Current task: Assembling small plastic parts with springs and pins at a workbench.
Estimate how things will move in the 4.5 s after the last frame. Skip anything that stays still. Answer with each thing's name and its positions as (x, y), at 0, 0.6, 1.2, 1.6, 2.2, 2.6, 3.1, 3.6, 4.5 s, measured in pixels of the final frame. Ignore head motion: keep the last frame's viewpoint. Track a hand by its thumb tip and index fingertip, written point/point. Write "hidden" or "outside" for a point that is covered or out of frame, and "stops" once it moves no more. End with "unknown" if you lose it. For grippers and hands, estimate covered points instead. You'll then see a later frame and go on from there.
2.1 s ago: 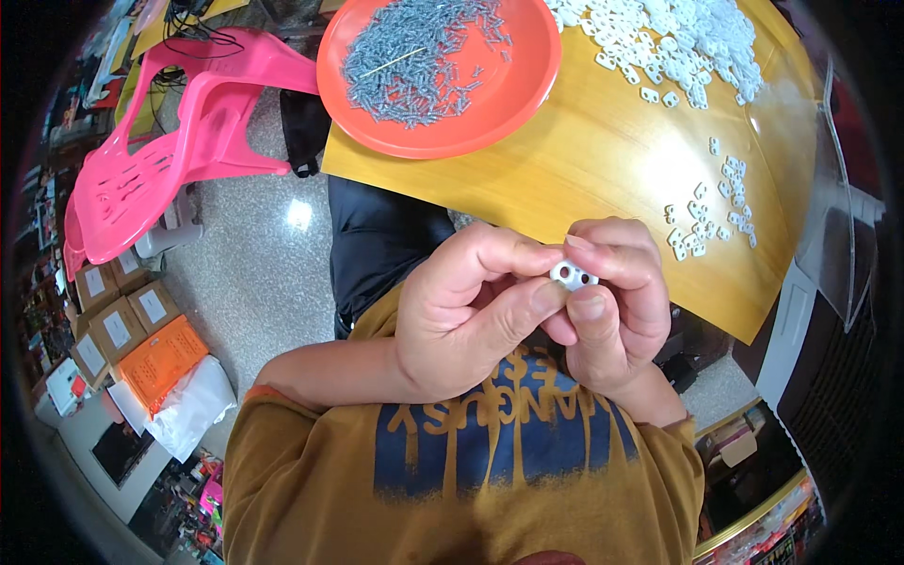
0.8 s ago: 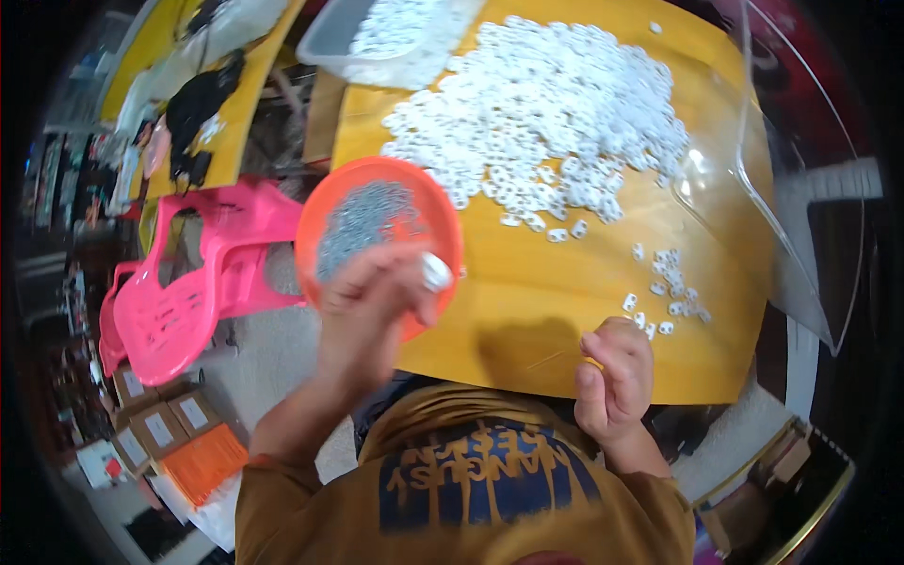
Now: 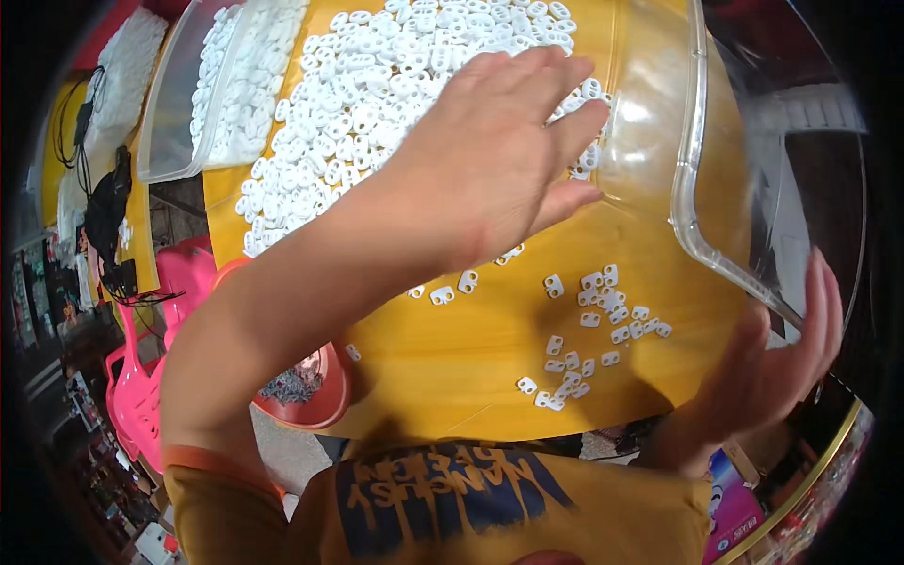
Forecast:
empty clear plastic bin: (734, 155) (721, 155) (722, 168) (722, 178) (710, 205) (698, 232) (467, 290) stops
bunch of white plastic parts: (572, 120) (547, 217) (533, 234) (512, 261) (545, 215) (516, 243) (479, 247) stops
left hand: (577, 180)/(591, 109) (521, 266)/(560, 198) (508, 267)/(546, 230) (596, 184)/(602, 153) (550, 273)/(588, 242) (501, 288)/(542, 262) (568, 335)/(587, 325) (573, 340)/(591, 331) (420, 494)/(429, 480)
right hand: (779, 299)/(818, 258) (770, 252)/(791, 233) (759, 263)/(794, 251) (779, 268)/(800, 255) (788, 287)/(811, 270) (794, 322)/(819, 298) (729, 468)/(777, 418) (673, 446)/(695, 449) (454, 499)/(456, 488)

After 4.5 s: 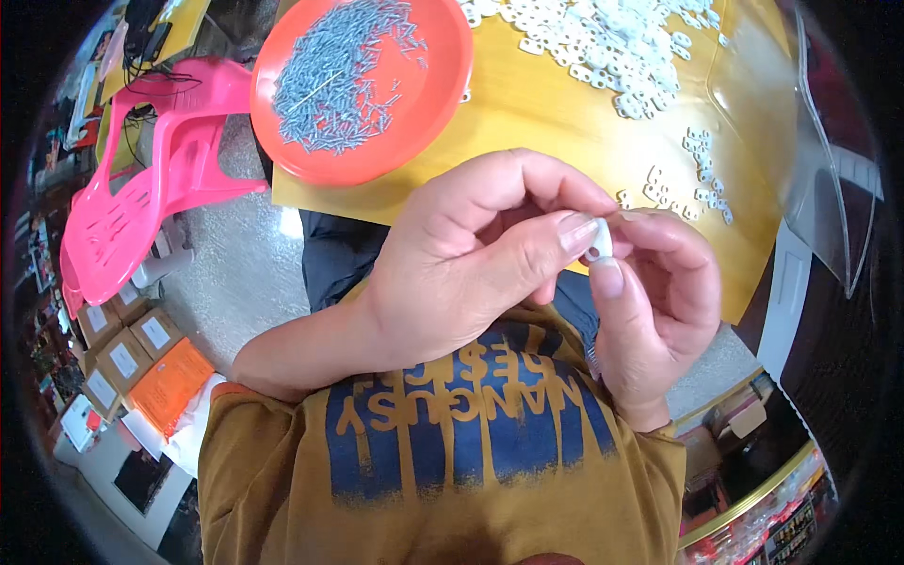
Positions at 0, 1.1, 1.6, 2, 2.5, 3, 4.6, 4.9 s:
white two-hole cord lock insert: (599, 240) (455, 276) (442, 253) (436, 244) (393, 217) (319, 122) (313, 135) (315, 136)
small metal spring: hidden (391, 65) (391, 65) (379, 87) (350, 92) (312, 101) (297, 110) (299, 113)
left hand: (575, 225)/(591, 205) (437, 279)/(447, 270) (430, 258)/(441, 241) (426, 250)/(433, 236) (381, 228)/(393, 209) (319, 141)/(323, 110) (330, 134)/(317, 114) (330, 140)/(321, 125)
right hand: (594, 266)/(633, 217) (440, 78)/(427, 66) (424, 76)/(409, 68) (425, 76)/(415, 69) (424, 86)/(408, 74) (343, 91)/(362, 92) (331, 102)/(336, 104) (334, 112)/(336, 99)

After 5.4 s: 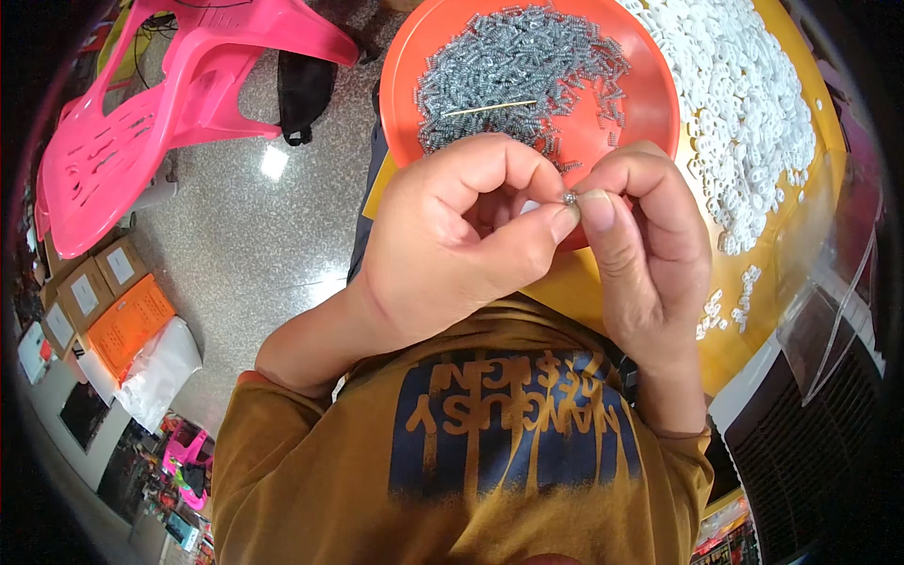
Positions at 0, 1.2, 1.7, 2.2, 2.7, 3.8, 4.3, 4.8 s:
white two-hole cord lock insert: (530, 208) (547, 189) (543, 185) (513, 180) (568, 258) (606, 394) (612, 408) (608, 402)
small metal spring: (612, 138) (612, 138) (605, 121) (609, 174) (607, 265) (634, 372) (617, 392) (621, 395)
left hand: (563, 218)/(557, 208) (530, 208)/(534, 175) (526, 196)/(549, 162) (503, 196)/(528, 162) (573, 277)/(601, 251) (595, 398)/(626, 380) (600, 420)/(618, 383) (585, 410)/(614, 373)
right hand: (590, 196)/(587, 193) (652, 178)/(660, 169) (627, 137)/(632, 127) (621, 126)/(625, 117) (624, 264)/(637, 268) (647, 379)/(641, 372) (639, 399)/(631, 386) (635, 399)/(638, 393)

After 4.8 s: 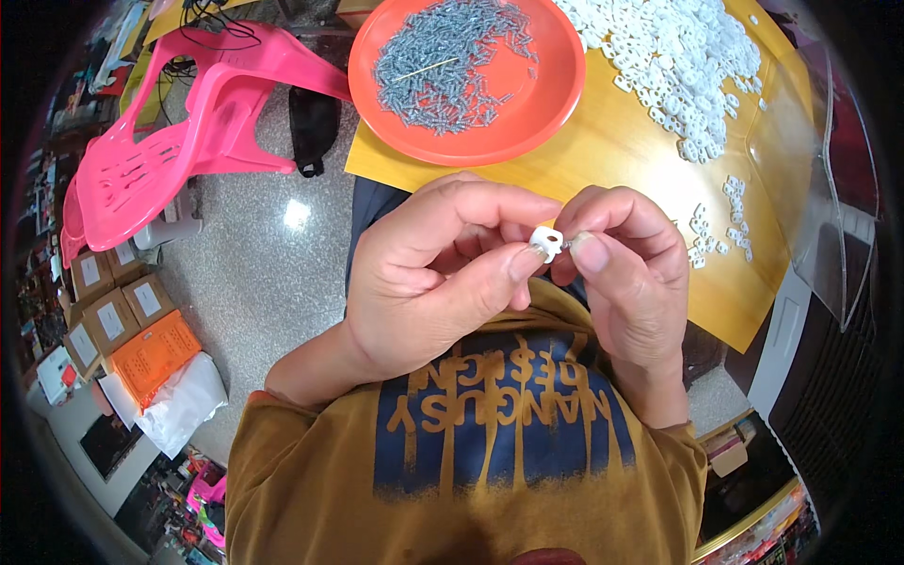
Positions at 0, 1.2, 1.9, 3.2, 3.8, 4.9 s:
white two-hole cord lock insert: (547, 243) (538, 244) (526, 241) (550, 207) (579, 223) (575, 252)
small metal spring: (566, 244) (553, 250) (535, 247) (561, 210) (596, 230) (594, 258)
white oval cord lock shell: hidden hidden hidden (680, 152) (679, 203) (631, 251)
left hand: (523, 256)/(538, 205) (522, 255)/(538, 222) (518, 250)/(527, 230) (542, 215)/(543, 195) (563, 225)/(574, 202) (560, 247)/(567, 229)
right hand: (581, 242)/(580, 232) (560, 257)/(570, 248) (553, 254)/(553, 249) (694, 164)/(700, 159) (687, 209)/(676, 193) (635, 263)/(628, 224)

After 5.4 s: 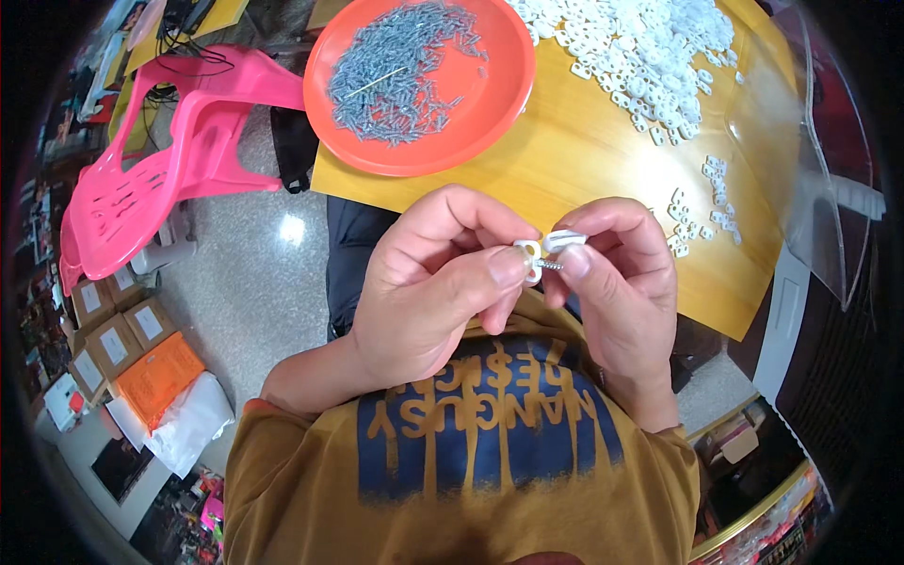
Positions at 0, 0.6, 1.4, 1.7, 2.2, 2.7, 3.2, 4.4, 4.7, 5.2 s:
white two-hole cord lock insert: (527, 261) (516, 253) (525, 250) (522, 244) (518, 232) (517, 235) (523, 247) (536, 260) (536, 260) (523, 244)
small metal spring: (549, 264) (536, 255) (544, 251) (539, 245) (534, 234) (532, 235) (537, 245) (561, 249) (567, 250) (568, 230)
white oval cord lock shell: (564, 242) (562, 246) (566, 236) (563, 231) (562, 217) (557, 226) (548, 234) (558, 242) (561, 240) (562, 223)
left hand: (509, 257)/(519, 241) (500, 252)/(511, 231) (512, 258)/(512, 228) (512, 254)/(513, 223) (509, 242)/(509, 216) (511, 246)/(507, 216) (512, 250)/(516, 225) (521, 272)/(531, 233) (515, 271)/(521, 230) (509, 256)/(517, 220)
right hand: (574, 259)/(579, 228) (583, 255)/(571, 222) (589, 240)/(571, 217) (584, 242)/(575, 216) (586, 234)/(572, 209) (570, 246)/(582, 221) (567, 248)/(570, 230) (573, 270)/(573, 226) (572, 268)/(579, 223) (578, 247)/(582, 207)

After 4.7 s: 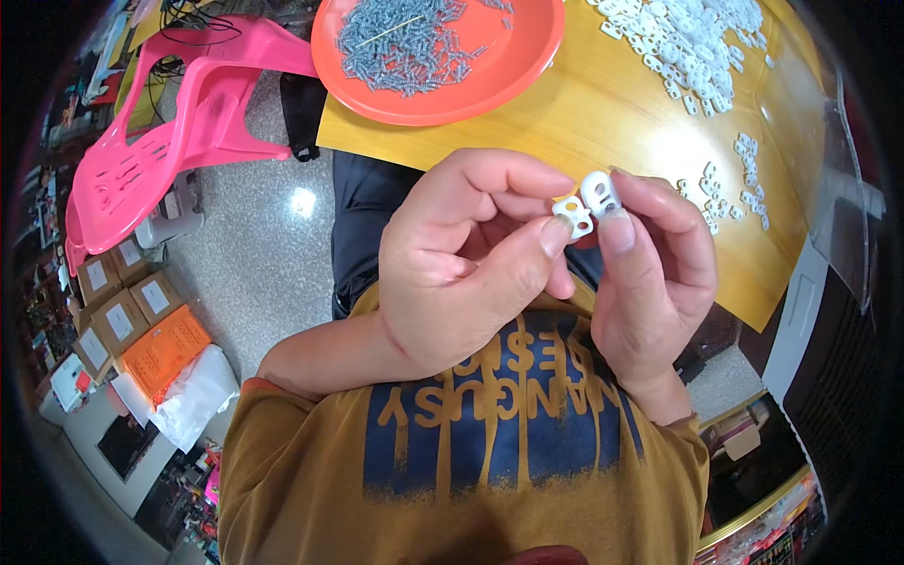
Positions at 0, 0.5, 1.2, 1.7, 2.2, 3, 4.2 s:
white two-hole cord lock insert: (572, 216) (556, 198) (481, 189) hidden hidden hidden hidden
small metal spring: (607, 206) (607, 186) hidden hidden hidden hidden hidden
white oval cord lock shell: (600, 195) (600, 178) (560, 18) (705, 137) (716, 169) (714, 197) (685, 195)
wooden toothpick: hidden hidden (636, 206) (636, 206) (619, 198) (586, 185) (629, 233)
left hand: (547, 228)/(556, 180) (539, 211)/(550, 171) (470, 175)/(486, 169) (614, 218)/(611, 198) (610, 225)/(616, 208) (577, 204)/(572, 196) (609, 234)/(630, 216)
right hand: (612, 228)/(622, 176) (617, 206)/(623, 161) (581, 26)/(575, 4) (723, 154)/(708, 120) (738, 182)/(710, 138) (735, 215)/(718, 174) (719, 200)/(684, 161)

